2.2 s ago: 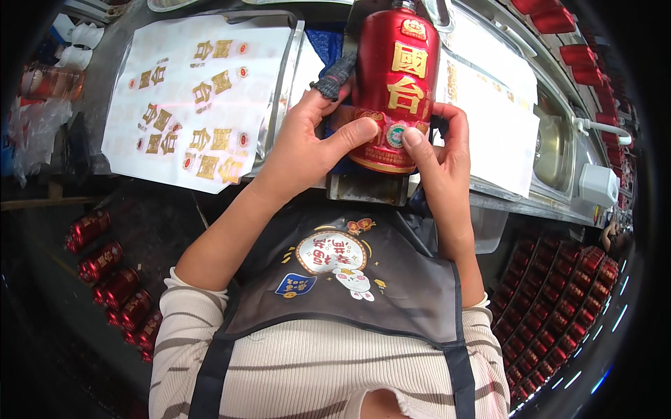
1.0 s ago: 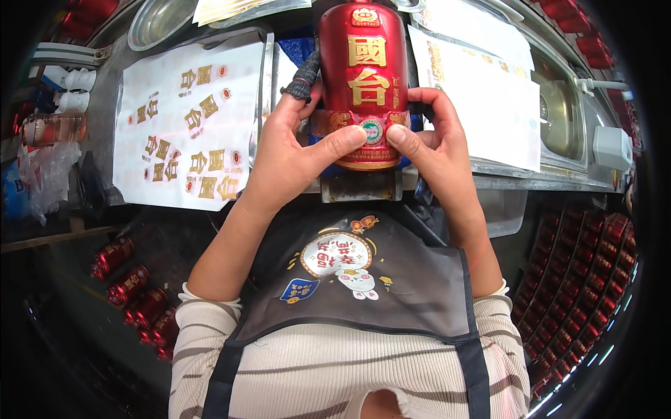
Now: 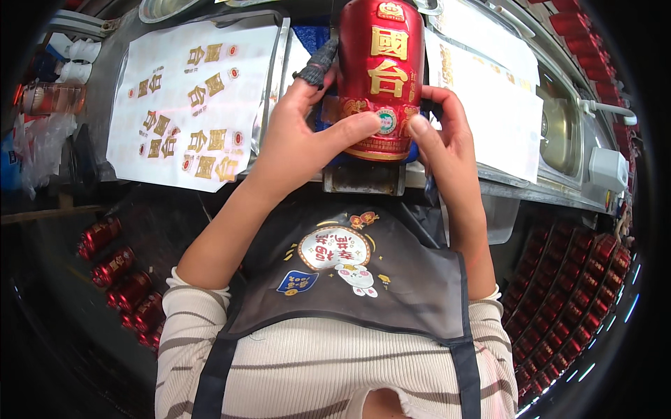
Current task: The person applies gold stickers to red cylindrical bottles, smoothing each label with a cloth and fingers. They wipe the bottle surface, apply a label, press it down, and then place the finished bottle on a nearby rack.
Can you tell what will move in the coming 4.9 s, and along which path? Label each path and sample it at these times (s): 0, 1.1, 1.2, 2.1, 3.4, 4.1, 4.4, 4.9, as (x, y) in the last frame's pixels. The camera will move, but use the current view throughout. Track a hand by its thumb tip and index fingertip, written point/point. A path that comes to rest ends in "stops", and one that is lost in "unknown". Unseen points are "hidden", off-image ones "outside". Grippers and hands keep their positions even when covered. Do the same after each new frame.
red bottle with gold labels: (381, 82) (374, 77) (376, 77) (373, 76) (353, 77) (352, 77) stops
left hand: (383, 122)/(352, 63) (361, 140)/(329, 63) (372, 170)/(331, 65) (385, 130)/(351, 72) (350, 127)/(312, 67) (360, 119)/(317, 69) (355, 119)/(315, 69) (321, 110)/(287, 71)
right hand: (404, 117)/(417, 89) (413, 131)/(424, 101) (429, 140)/(431, 119) (396, 174)/(407, 126) (380, 136)/(396, 123) (384, 112)/(387, 122) (383, 108)/(387, 122) (388, 121)/(391, 120)

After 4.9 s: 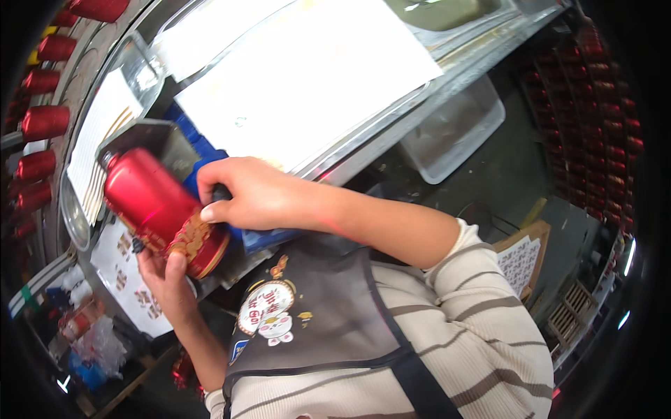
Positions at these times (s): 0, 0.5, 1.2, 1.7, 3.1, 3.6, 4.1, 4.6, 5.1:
red bottle with gold labels: (165, 212) (171, 198) (182, 192) (173, 197) (168, 200) (169, 202) (169, 199) stops
dark blue squeegee card: (267, 240) (249, 174) (254, 187) (223, 243) (243, 198) (247, 202) (213, 239) (255, 200) (152, 212)
left hand: (171, 250)/(153, 227) (202, 246)/(167, 216) (231, 245)/(177, 209) (228, 235)/(167, 215) (202, 224)/(151, 200) (193, 229)/(155, 201) (170, 238)/(145, 210) (233, 260)/(209, 227) (238, 242)/(161, 217)
right hand: (206, 215)/(215, 202) (240, 147)/(232, 140) (243, 177)/(243, 163) (226, 243)/(200, 247) (233, 211)/(234, 189) (235, 214)/(228, 199) (215, 244)/(184, 250) (239, 219)/(229, 204) (154, 198)/(144, 190)

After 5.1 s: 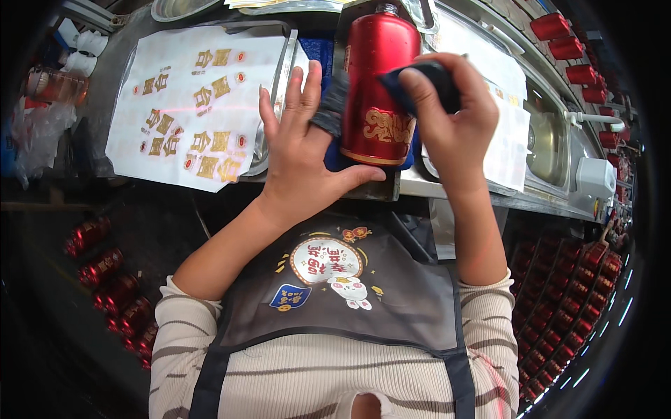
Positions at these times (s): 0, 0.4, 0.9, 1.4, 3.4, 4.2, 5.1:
red bottle with gold labels: (382, 89) (378, 90) (378, 92) (373, 91) (378, 92) (368, 92) (376, 90)
dark blue squeegee card: (417, 88) (447, 105) (418, 159) (437, 159) (431, 176) (414, 153) (410, 171)
left hand: (373, 176)/(350, 88) (379, 161)/(380, 89) (373, 173)/(357, 93) (370, 173)/(357, 89) (348, 183)/(329, 156) (367, 163)/(351, 80) (362, 163)/(371, 118)
right hand: (407, 80)/(419, 69) (436, 103)/(450, 91) (403, 157)/(417, 140) (437, 141)/(443, 143) (421, 166)/(439, 158) (417, 140)/(429, 134) (400, 169)/(416, 153)

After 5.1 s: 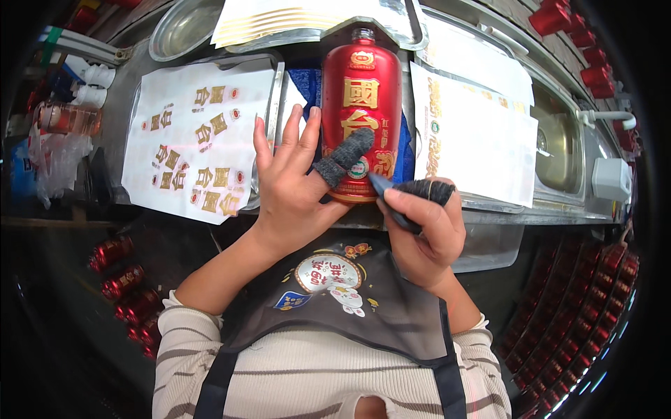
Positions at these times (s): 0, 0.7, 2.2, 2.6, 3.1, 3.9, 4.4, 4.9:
red bottle with gold labels: (361, 117) (361, 119) (387, 112) (193, 285) (235, 406) (245, 413) hidden hidden
dark blue squeegee card: (392, 202) (370, 192) hidden hidden hidden hidden hidden (460, 219)
left hand: (352, 191)/(356, 148) (351, 184)/(332, 119) (372, 16)/(361, 26) (156, 274)/(157, 268) (225, 412)/(228, 416) outside (112, 259)/(113, 253) unknown
right hand: (385, 198)/(394, 185) (381, 182)/(379, 162) (379, 173)/(411, 106) (274, 229)/(212, 225) (340, 149)/(344, 141) (377, 148)/(365, 132) (270, 262)/(274, 254) (456, 178)/(454, 179)

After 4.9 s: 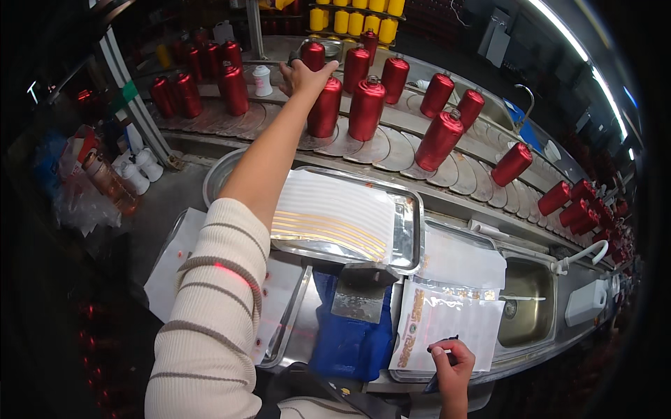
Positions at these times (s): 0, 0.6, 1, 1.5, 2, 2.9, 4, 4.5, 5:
dark blue squeegee card: (436, 377) (432, 354) hidden hidden hidden hidden hidden hidden (481, 323)
plain red bottle: (324, 108) (323, 148) (363, 332) (371, 309) (376, 318) stops
thin gold sticker strip: hidden hidden hidden hidden hidden hidden hidden (289, 190) (437, 271)
left hand: (330, 66)/(297, 65) (305, 95)/(313, 102) (388, 296)/(374, 289) (396, 280)/(371, 270) (262, 259)/(256, 239) (366, 372)/(382, 312) (248, 188)/(241, 173) (281, 165)/(283, 148) (407, 253)/(419, 210)
right hand: (434, 350)/(433, 351) (424, 333)/(432, 316) (360, 388)/(412, 329) (363, 359)/(405, 308) (399, 358)/(421, 311) (382, 372)/(406, 318) (415, 348)/(424, 307) (421, 275)/(427, 234) (460, 288)/(449, 293)

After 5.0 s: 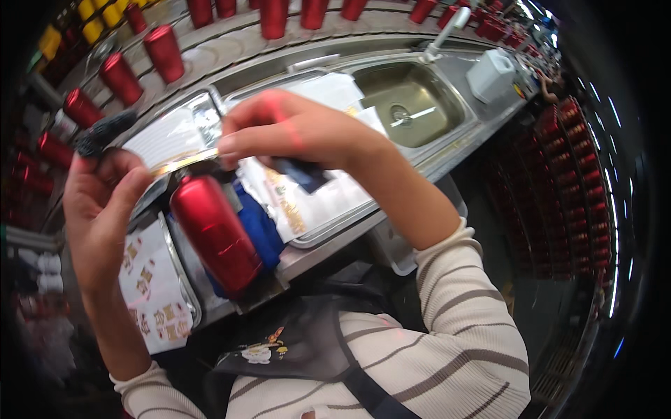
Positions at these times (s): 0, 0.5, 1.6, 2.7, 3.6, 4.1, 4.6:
dark blue squeegee card: (301, 173) (318, 294) (316, 283) stops
thin gold sticker strip: (185, 161) (258, 287) (260, 270) (263, 267) (264, 266) (262, 264) (273, 259)
left hand: (140, 173)/(128, 128) (237, 301)/(221, 291) (238, 280)/(220, 268) (227, 281)/(204, 260) (244, 293)/(216, 271) (252, 301)/(241, 300) (255, 268)/(247, 241)
right hand: (218, 159)/(228, 167) (282, 273)/(290, 271) (283, 253)/(290, 258) (285, 251)/(292, 254) (286, 251)/(293, 254) (284, 250)/(292, 254) (279, 253)/(285, 254)

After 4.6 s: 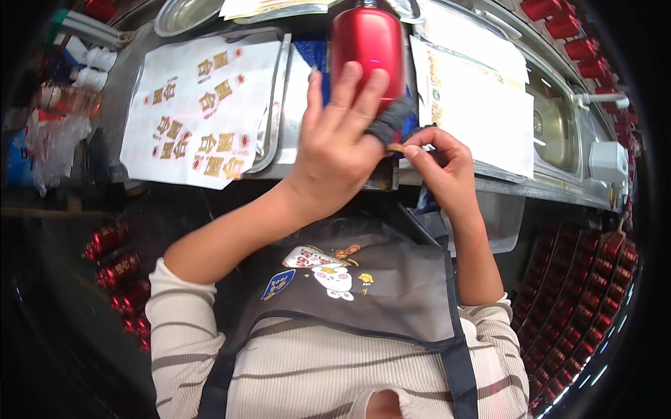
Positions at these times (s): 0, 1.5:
thin gold sticker strip: (394, 148) (372, 149)
left hand: (374, 145)/(394, 109) (341, 172)/(332, 133)

